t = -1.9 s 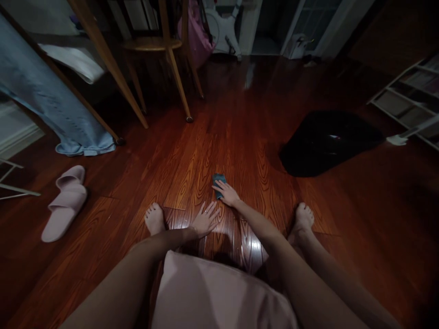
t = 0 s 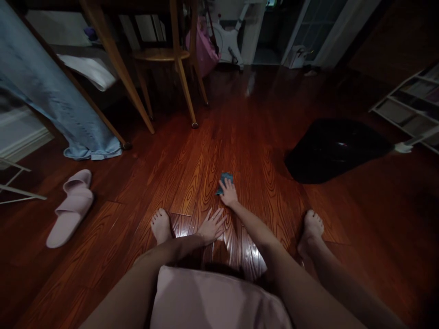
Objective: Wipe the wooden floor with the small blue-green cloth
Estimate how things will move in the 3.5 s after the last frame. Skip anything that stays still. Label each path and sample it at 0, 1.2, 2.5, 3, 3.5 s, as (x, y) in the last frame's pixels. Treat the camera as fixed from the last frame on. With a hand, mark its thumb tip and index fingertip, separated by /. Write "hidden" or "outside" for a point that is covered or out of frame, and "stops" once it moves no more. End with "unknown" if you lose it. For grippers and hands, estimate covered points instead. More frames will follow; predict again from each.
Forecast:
small blue-green cloth: (225, 181) (219, 193) (248, 220) (265, 209) (286, 195)
right hand: (220, 195)/(220, 182) (217, 207)/(213, 192) (241, 236)/(238, 219) unknown

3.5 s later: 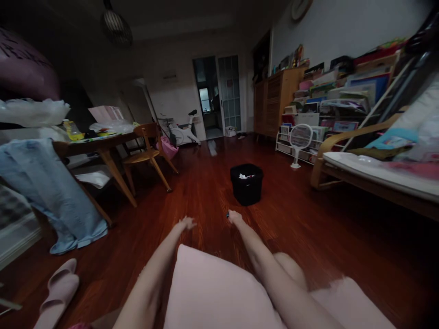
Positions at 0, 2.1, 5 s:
small blue-green cloth: (228, 217) (304, 288) hidden
pale pink pillow: (214, 296) hidden outside
right hand: (224, 218)/(227, 215) (295, 308)/(295, 286) unknown

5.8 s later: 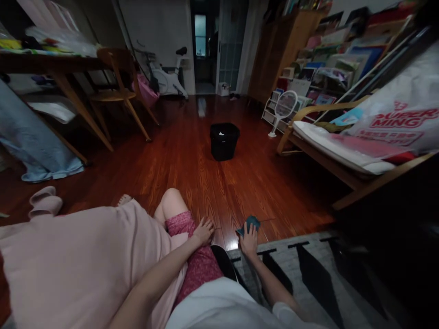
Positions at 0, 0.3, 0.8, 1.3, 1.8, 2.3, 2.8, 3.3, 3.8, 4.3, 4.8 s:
small blue-green cloth: (250, 225) (247, 224) (238, 230) (259, 226) (280, 229) (236, 225) (243, 232) (257, 225) (248, 226) (236, 232) (246, 223)
left hand: (212, 239)/(216, 230) (214, 241)/(218, 228) (213, 242)/(219, 230) (211, 242)/(218, 232) (213, 241)/(219, 232) (214, 241)/(220, 233) (215, 242)/(221, 232) (223, 245)/(227, 235) (225, 254)/(230, 242) (225, 255)/(229, 240) (225, 254)/(228, 239)
right hand: (242, 236)/(245, 223) (242, 234)/(246, 222) (234, 242)/(235, 226) (248, 236)/(254, 223) (265, 224)/(277, 219) (233, 239)/(232, 222) (235, 241)/(239, 226) (248, 235)/(252, 221) (241, 239)/(243, 224) (236, 247)/(232, 228) (238, 234)/(241, 220)

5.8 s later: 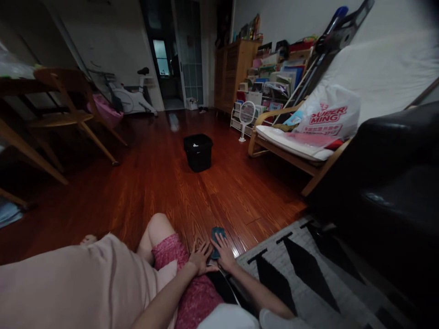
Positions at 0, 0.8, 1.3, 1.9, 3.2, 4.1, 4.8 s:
small blue-green cloth: (217, 239) (252, 205) (222, 193) (283, 211) (226, 230) (221, 236) (229, 236)
left hand: (219, 266)/(214, 248) (221, 272)/(214, 245) (222, 277)/(214, 249) (222, 281)/(215, 253) (220, 269)/(215, 244) stops
right hand: (222, 257)/(212, 239) (237, 204)/(246, 202) (218, 202)/(218, 195) (271, 208)/(280, 205) (218, 239)/(222, 228) (216, 248)/(216, 235) (221, 251)/(223, 238)

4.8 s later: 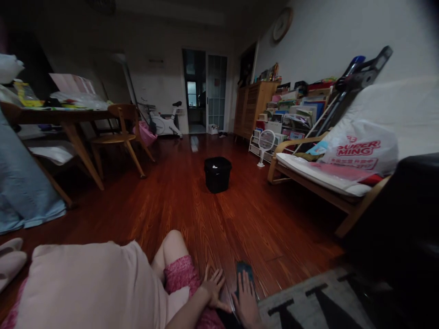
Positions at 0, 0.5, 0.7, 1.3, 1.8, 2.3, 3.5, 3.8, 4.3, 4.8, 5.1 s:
small blue-green cloth: (244, 273) (272, 258) (261, 270) (278, 259) (228, 268) (292, 269) (250, 270) (235, 260) (258, 273) (251, 252) (247, 282)
right hand: (234, 291)/(237, 275) (260, 265)/(267, 256) (250, 280)/(255, 268) (266, 265)/(271, 257) (224, 290)/(223, 270) (278, 273)/(284, 265) (240, 286)/(243, 271) (231, 277)/(231, 260) (247, 288)/(254, 273) (249, 266)/(247, 250) (247, 302)/(241, 280)

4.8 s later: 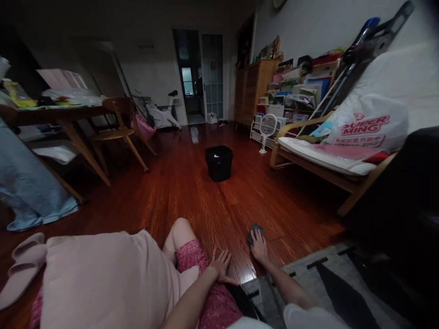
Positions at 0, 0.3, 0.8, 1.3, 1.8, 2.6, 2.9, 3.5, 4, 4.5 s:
small blue-green cloth: (255, 233) (252, 259) (247, 234) (246, 254) (245, 253) (239, 223) (244, 233) (274, 223) (275, 207) (224, 204)
right hand: (254, 245)/(251, 232) (253, 276)/(247, 258) (244, 246)/(241, 233) (246, 270)/(239, 252) (249, 273)/(240, 254) (233, 234)/(235, 222) (238, 248)/(241, 231) (269, 227)/(275, 218) (263, 204)/(277, 204) (220, 212)/(221, 205)

